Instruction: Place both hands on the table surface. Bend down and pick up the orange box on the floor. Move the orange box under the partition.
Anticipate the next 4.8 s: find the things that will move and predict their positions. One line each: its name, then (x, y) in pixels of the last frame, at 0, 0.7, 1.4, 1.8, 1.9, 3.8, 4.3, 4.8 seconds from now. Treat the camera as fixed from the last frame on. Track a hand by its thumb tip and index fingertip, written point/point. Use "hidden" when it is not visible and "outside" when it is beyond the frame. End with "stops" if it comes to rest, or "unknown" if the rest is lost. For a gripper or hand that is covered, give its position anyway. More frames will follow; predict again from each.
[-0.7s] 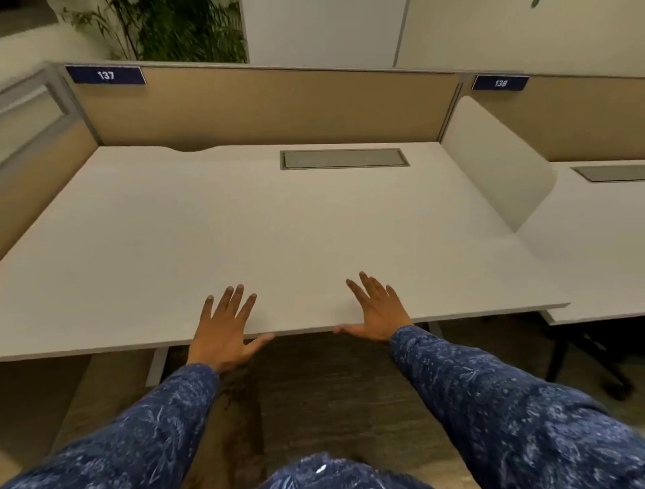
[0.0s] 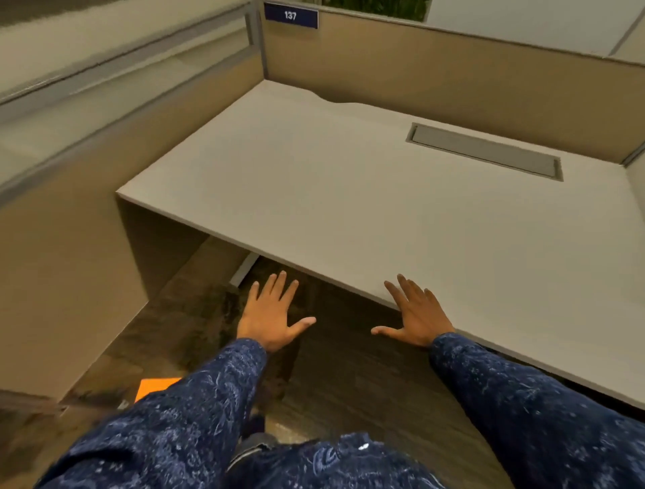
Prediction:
orange box: (154, 389) (154, 389) (154, 389) (154, 389) (154, 389) (197, 400) (203, 379) (207, 364)
left hand: (310, 319)/(290, 281) (143, 466)/(125, 442) outside outside outside unknown
right hand: (370, 331)/(383, 281) (232, 411)/(228, 350) (156, 461)/(148, 429) (174, 441)/(167, 418) (179, 432)/(171, 411) (239, 370)/(243, 344) (246, 363)/(248, 344) (250, 352)/(252, 335)

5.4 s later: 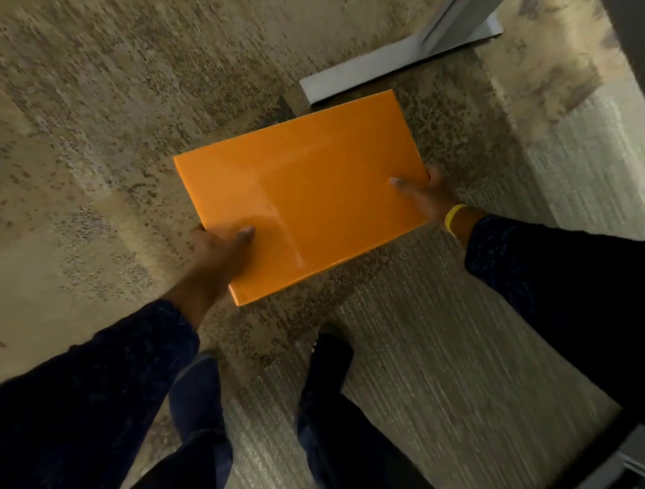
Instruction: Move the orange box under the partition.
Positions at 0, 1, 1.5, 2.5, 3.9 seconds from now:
orange box: (306, 194) (340, 196) (339, 192) (345, 191) (387, 122)
left hand: (248, 222)/(216, 222) (286, 248)/(251, 227) (262, 249)/(247, 189) (278, 182)/(256, 171) (327, 114)/(324, 104)
right hand: (391, 179)/(407, 168) (402, 191)/(439, 170) (329, 227)/(364, 200) (336, 234)/(362, 252) (379, 177)/(393, 186)

